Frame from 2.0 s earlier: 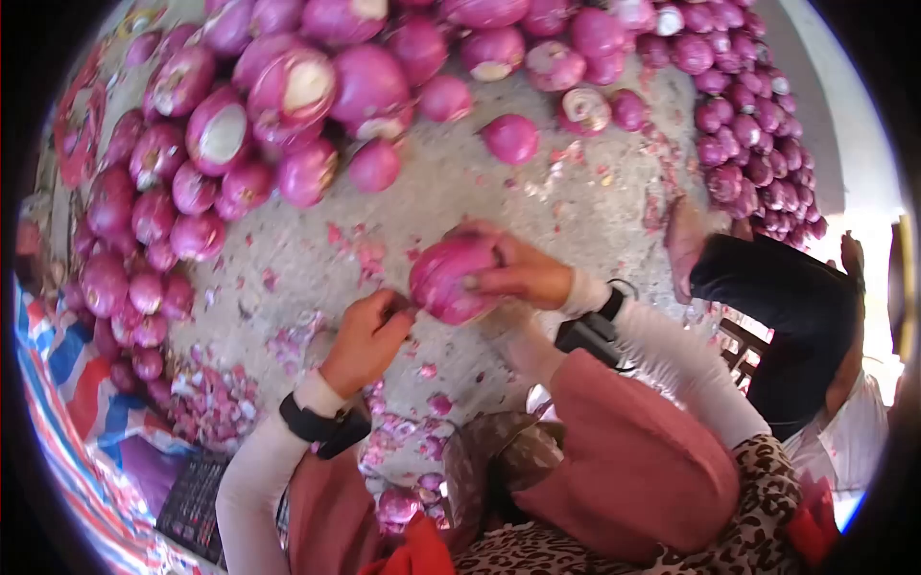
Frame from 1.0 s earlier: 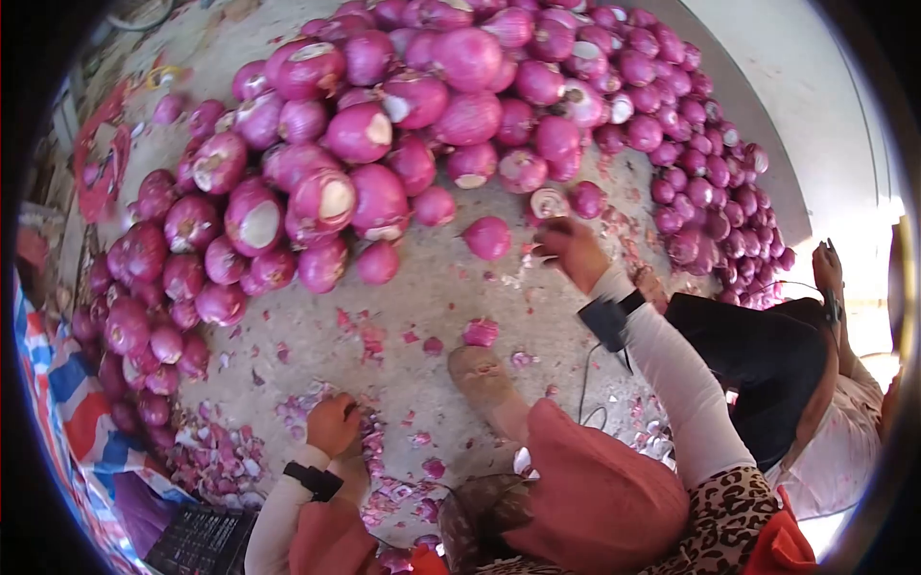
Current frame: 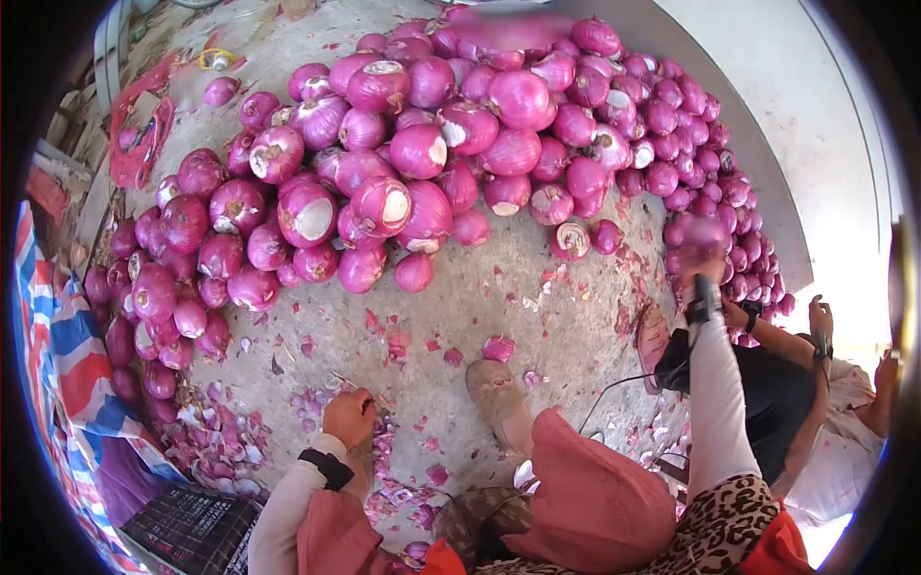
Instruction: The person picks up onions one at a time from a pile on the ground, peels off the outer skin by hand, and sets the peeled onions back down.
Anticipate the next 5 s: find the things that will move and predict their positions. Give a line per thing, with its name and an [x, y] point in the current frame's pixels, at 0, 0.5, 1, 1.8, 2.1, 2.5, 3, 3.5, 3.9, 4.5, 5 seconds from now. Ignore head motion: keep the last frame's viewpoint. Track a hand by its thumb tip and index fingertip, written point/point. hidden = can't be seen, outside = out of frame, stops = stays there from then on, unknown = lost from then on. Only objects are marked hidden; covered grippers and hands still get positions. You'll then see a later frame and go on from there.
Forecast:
red onion: [469, 227] [449, 267] [429, 308] hidden hidden hidden hidden hidden hidden hidden hidden
red onion: [413, 272] [413, 272] [413, 272] [413, 272] [413, 272] [431, 281] hidden hidden hidden hidden hidden
red onion: [423, 216] [423, 216] [423, 216] [423, 216] [423, 216] [423, 216] [423, 216] [423, 216] [417, 208] [431, 343] [398, 373]
left hand: [373, 404]/[369, 402] [371, 404]/[367, 402] [370, 403]/[365, 401] [368, 403]/[363, 400] [365, 403]/[363, 399] [362, 403]/[361, 400] [361, 403]/[359, 398] [361, 403]/[360, 400] [360, 404]/[359, 400] [370, 403]/[367, 379] [394, 395]/[376, 358]
right hand: [701, 235]/[688, 237] [419, 259]/[400, 189] [404, 357]/[396, 300] [565, 289]/[562, 264] [421, 303]/[405, 260] [428, 301]/[426, 261] [686, 224]/[696, 221] [410, 265]/[390, 212] [408, 243]/[404, 184] [426, 330]/[406, 332] [402, 358]/[389, 357]

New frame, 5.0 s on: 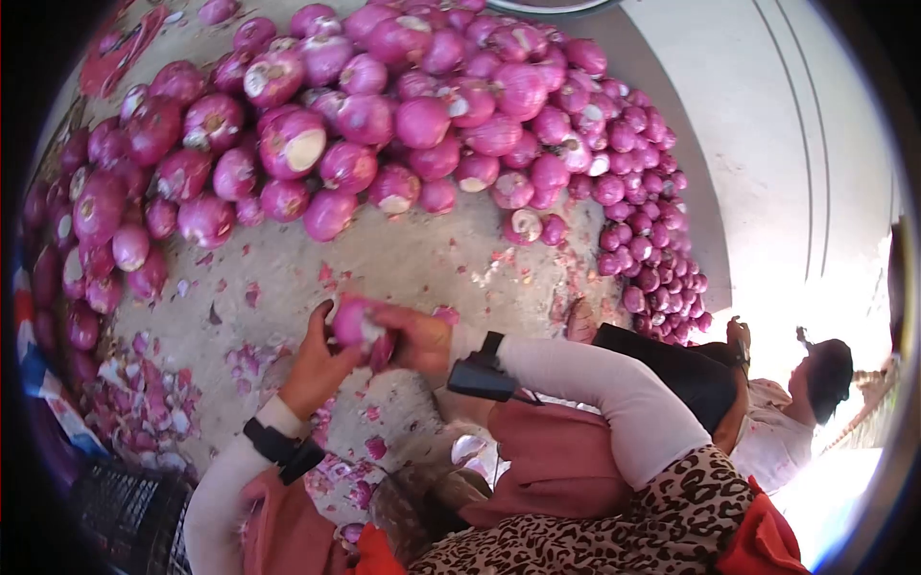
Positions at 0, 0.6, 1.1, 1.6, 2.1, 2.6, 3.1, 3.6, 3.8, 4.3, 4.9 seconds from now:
red onion: [360, 328] [363, 305] [361, 314] [397, 325] hidden hidden hidden hidden hidden hidden hidden
red onion: [348, 165] [348, 165] [348, 165] [348, 165] [348, 165] [348, 165] [343, 165] [388, 280] [385, 314] [377, 325] [377, 335]
left hand: [364, 346]/[340, 308] [364, 345]/[359, 358] [355, 347]/[351, 365] [351, 378]/[343, 381] [320, 375]/[313, 368] [316, 355]/[309, 347] [315, 353]/[306, 346] [348, 325]/[345, 313] [372, 340]/[369, 330] [344, 354]/[339, 335] [356, 360]/[358, 340]
right hand: [377, 306]/[356, 307] [368, 287]/[351, 289] [374, 290]/[350, 301] [405, 343]/[396, 300] [633, 257]/[638, 250] [391, 258]/[388, 225] [324, 197]/[353, 141] [402, 250]/[373, 267] [401, 283]/[369, 307] [381, 304]/[364, 305] [392, 322]/[360, 308]

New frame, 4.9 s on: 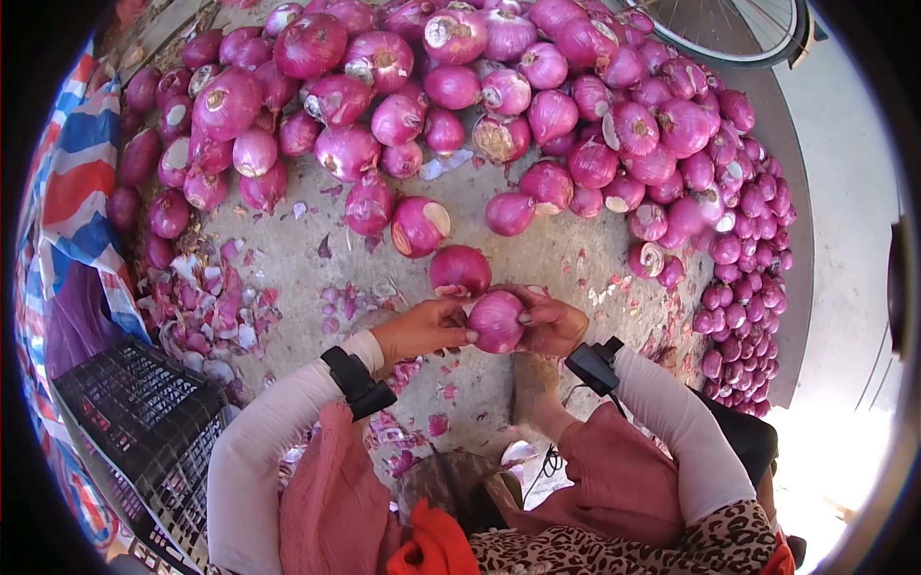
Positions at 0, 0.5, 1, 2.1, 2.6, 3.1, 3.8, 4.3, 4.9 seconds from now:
red onion: [495, 321] [523, 311] [505, 341] hidden hidden hidden hidden hidden hidden
red onion: [537, 301] [537, 301] [537, 301] [537, 301] [519, 307] [528, 326] [509, 367] hidden hidden
dark red onion: [459, 270] [459, 270] [459, 270] [459, 270] [459, 270] [463, 275] [468, 308] [465, 327] [479, 344]
left hand: [470, 339]/[476, 320] [478, 328]/[480, 323] [466, 362]/[468, 359] [425, 332]/[429, 326] [439, 305]/[431, 284] [458, 301]/[447, 299] [455, 327]/[445, 336] [447, 349]/[436, 348] [466, 362]/[452, 368]
right hand: [524, 315]/[490, 290] [544, 278]/[505, 289] [509, 331]/[495, 313] [549, 316]/[560, 280] [513, 324]/[514, 285] [533, 292]/[507, 299] [485, 355]/[481, 333] [706, 330]/[708, 324] [495, 388]/[478, 320]

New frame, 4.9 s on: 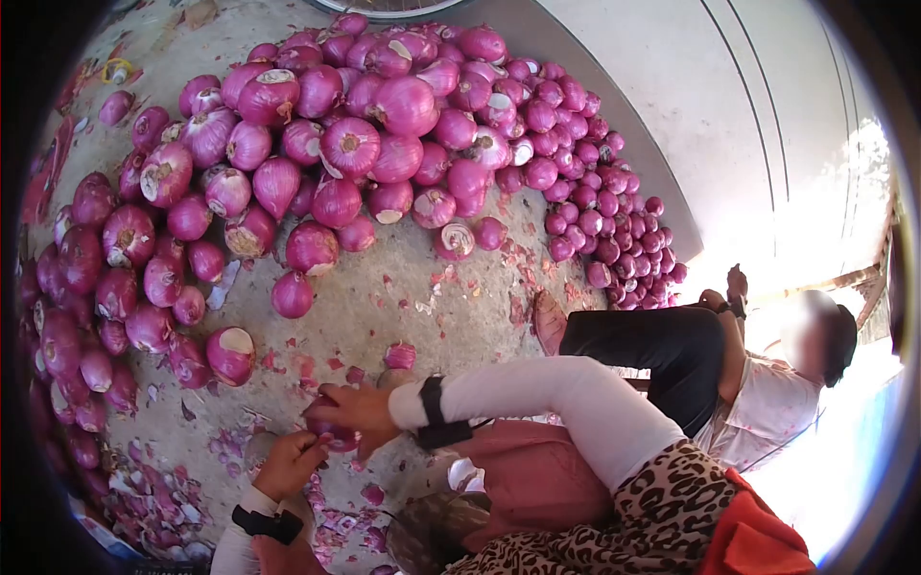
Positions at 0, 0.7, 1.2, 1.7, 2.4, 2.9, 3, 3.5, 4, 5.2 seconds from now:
red onion: [292, 295] [292, 295] [292, 295] [292, 295] [332, 350] [388, 379] [386, 392] [385, 430] [388, 437] [416, 432]
large red onion with cut end: [230, 355] [230, 355] [230, 355] [230, 355] [222, 346] [294, 385] [300, 388] [324, 423] [330, 438] [359, 423]
left hand: [326, 448]/[321, 457] [289, 442]/[281, 446] [282, 432]/[279, 436] [243, 398]/[236, 392] [236, 374]/[238, 341] [265, 379]/[276, 362] [260, 376]/[284, 359] [300, 403]/[316, 405] [317, 419]/[315, 418] [331, 446]/[321, 416]
right hand: [366, 453]/[310, 409] [459, 313]/[448, 304] [470, 313]/[477, 304] [301, 350]/[281, 335] [335, 364]/[316, 331] [379, 338]/[349, 360] [365, 357]/[339, 373] [348, 442]/[313, 398] [360, 461]/[326, 413] [388, 445]/[356, 402]

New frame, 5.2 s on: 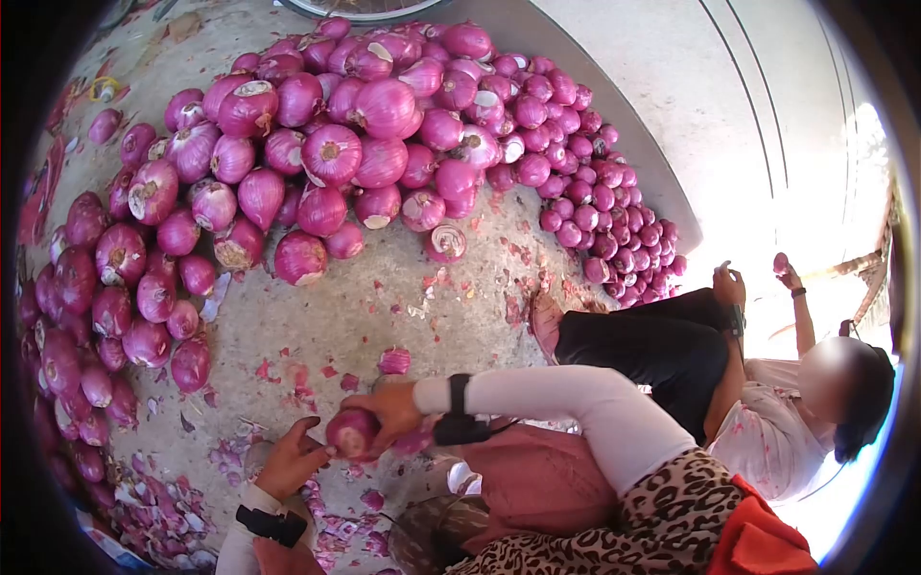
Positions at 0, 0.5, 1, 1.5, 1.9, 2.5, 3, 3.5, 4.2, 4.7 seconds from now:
pointed red onion: [190, 364] [190, 364] [190, 364] [192, 363] [205, 366] [311, 408] [305, 395] [268, 399] [239, 420] [253, 417]
left hand: [326, 455]/[315, 424] [295, 452]/[290, 436] [287, 449]/[285, 438] [195, 376]/[155, 364] [209, 373]/[191, 365] [281, 414]/[297, 410] [268, 417]/[280, 397] [264, 457]/[235, 391] [244, 465]/[185, 428] [243, 470]/[208, 441]
right hand: [381, 453]/[349, 410] [625, 225]/[627, 215] [415, 416]/[400, 405] [396, 401]/[392, 394] [379, 408]/[366, 391] [292, 413]/[283, 387] [311, 442]/[279, 366] [267, 448]/[244, 379] [235, 475]/[211, 400] [249, 465]/[225, 397]

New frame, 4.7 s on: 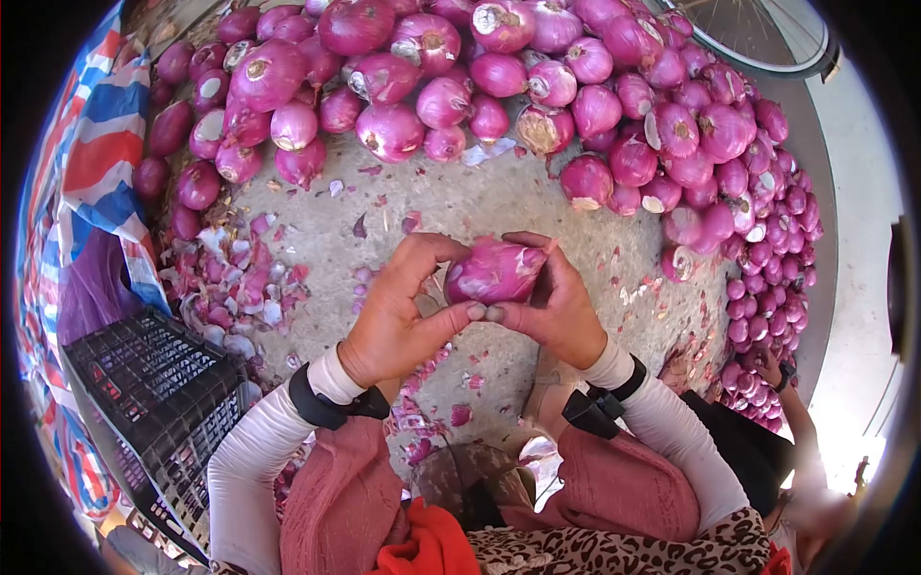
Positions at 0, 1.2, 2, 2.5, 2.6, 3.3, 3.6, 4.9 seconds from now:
pointed red onion: [494, 273] [508, 295] [511, 293] [514, 299] [515, 300] [510, 313] [510, 325] [517, 309]
left hand: [473, 315]/[466, 261] [487, 310]/[478, 290] [468, 299]/[466, 287] [507, 323]/[485, 298] [502, 320]/[484, 299] [468, 302]/[460, 291] [475, 313]/[465, 306] [490, 321]/[478, 311]
right hand: [489, 314]/[506, 237] [506, 332]/[519, 263] [516, 327]/[528, 260] [515, 334]/[527, 268] [516, 334]/[527, 269] [520, 342]/[519, 278] [534, 337]/[510, 282] [507, 335]/[522, 279]

